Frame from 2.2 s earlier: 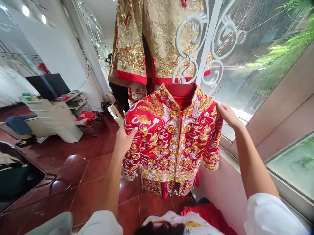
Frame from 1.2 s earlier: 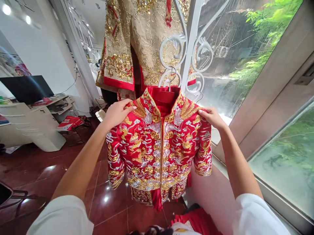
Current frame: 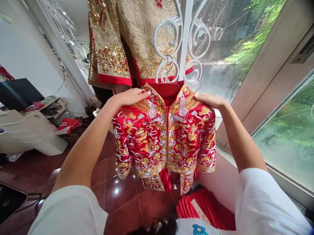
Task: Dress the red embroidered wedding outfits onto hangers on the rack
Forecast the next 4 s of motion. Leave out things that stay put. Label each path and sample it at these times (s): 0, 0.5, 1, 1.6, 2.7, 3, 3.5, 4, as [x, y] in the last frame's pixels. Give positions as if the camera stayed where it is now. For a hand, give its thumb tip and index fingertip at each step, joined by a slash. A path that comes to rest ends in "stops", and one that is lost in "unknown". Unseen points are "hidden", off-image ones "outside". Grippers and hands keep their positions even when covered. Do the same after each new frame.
red embroidered jacket on its hanger: [166, 136] [170, 138] [166, 136] [165, 129] [170, 173] [169, 170] [168, 165] [166, 166]
white wire hanger: [211, 108] [211, 108] [211, 108] [211, 108] [211, 108] [211, 108] [196, 105] hidden
left hand: [150, 96]/[144, 102] [132, 110]/[133, 106] [138, 108]/[132, 108] [139, 98]/[133, 99] [150, 156]/[146, 160] [151, 157]/[149, 157] [152, 157]/[150, 156] [149, 140]/[150, 135]
right hand: [193, 99]/[188, 104] [197, 105]/[195, 96] [187, 101]/[192, 101] [196, 93]/[201, 97] [187, 152]/[189, 155] [185, 153]/[187, 154] [212, 105]/[212, 108] unknown

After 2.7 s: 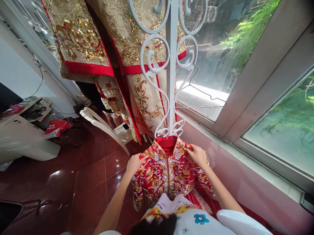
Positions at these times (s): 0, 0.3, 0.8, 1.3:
red embroidered jacket on its hanger: [169, 171] [168, 167] [167, 162] [164, 165]
left hand: [146, 155]/[143, 159] [149, 155]/[146, 155] [149, 155]/[148, 153] [143, 140]/[144, 133]
right hand: [186, 147]/[188, 150] [184, 148]/[186, 149] [212, 94]/[211, 97] unknown

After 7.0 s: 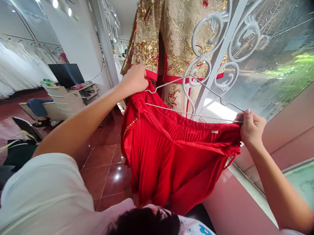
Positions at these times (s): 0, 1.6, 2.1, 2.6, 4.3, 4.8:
red pleated skirt with gold embroidery: [174, 160] [184, 152] [177, 149] [176, 148] [171, 147] [179, 152]
white wire hanger: [192, 101] [200, 102] [186, 99] [184, 101] [182, 99] [186, 100]
right hand: [245, 110]/[236, 121] [263, 76]/[271, 78] [231, 124]/[234, 116] [233, 145]/[243, 125] [204, 97]/[199, 90] [206, 99]/[202, 94]

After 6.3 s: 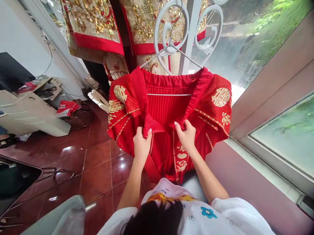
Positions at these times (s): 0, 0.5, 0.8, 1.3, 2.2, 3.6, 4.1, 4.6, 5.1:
red pleated skirt with gold embroidery: [168, 124] [168, 119] [173, 118] [175, 115] [176, 112] [175, 125] [173, 126] [173, 127] [174, 130]
left hand: [150, 130]/[148, 131] [159, 154]/[162, 160] [169, 154]/[172, 161] [162, 152]/[162, 148] [158, 139]/[162, 138] [64, 94]/[60, 104] [172, 109]/[168, 106] [169, 109]/[171, 111] [172, 106]/[165, 108]
right hand: [175, 122]/[179, 127] [181, 148]/[185, 157] [174, 146]/[174, 152] [171, 144]/[167, 145] [172, 152]/[170, 158] [225, 88]/[241, 98] [213, 88]/[205, 89] [186, 98]/[181, 97] [197, 101]/[190, 109]

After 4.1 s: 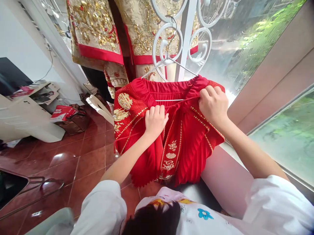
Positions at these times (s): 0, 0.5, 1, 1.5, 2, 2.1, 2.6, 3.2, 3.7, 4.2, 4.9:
left hand: [168, 115]/[165, 111] [166, 114]/[168, 116] [168, 111]/[162, 114] [146, 94]/[141, 94] [148, 86]/[149, 87] [153, 82]/[153, 84] [173, 91]/[166, 92] [165, 92]/[165, 94] [156, 98]/[156, 100] [154, 100]/[155, 103] [167, 98]/[171, 98]
right hand: [205, 95]/[198, 97] [181, 104]/[177, 103] [191, 107]/[185, 114] [215, 92]/[207, 96] [201, 88]/[197, 93] [196, 97]/[197, 101] [172, 91]/[166, 84] [172, 91]/[165, 86] [182, 97]/[183, 98] [189, 93]/[186, 97] [176, 110]/[183, 113]

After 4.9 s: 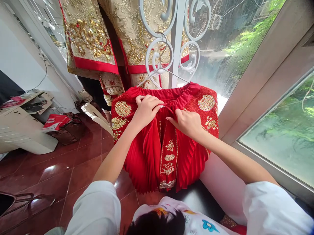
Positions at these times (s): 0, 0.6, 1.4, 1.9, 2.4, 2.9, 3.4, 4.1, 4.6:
red pleated skirt with gold embroidery: [166, 137] [165, 134] [165, 132] [165, 128] [164, 128] [165, 127] [164, 129] [163, 134] [164, 138]
left hand: [162, 105]/[166, 105] [161, 107]/[162, 101] [154, 105]/[154, 106] [160, 140]/[160, 134] [162, 140]/[156, 134] [160, 144]/[159, 141] [161, 145]/[160, 146] [164, 154]/[163, 150] [148, 105]/[147, 103]
right hand: [171, 116]/[178, 118] [178, 126]/[186, 128] [175, 104]/[175, 109] [164, 141]/[161, 136] [166, 141]/[168, 142] [161, 140]/[163, 143] [161, 137]/[164, 143] [163, 127]/[166, 134] [183, 95]/[182, 95]

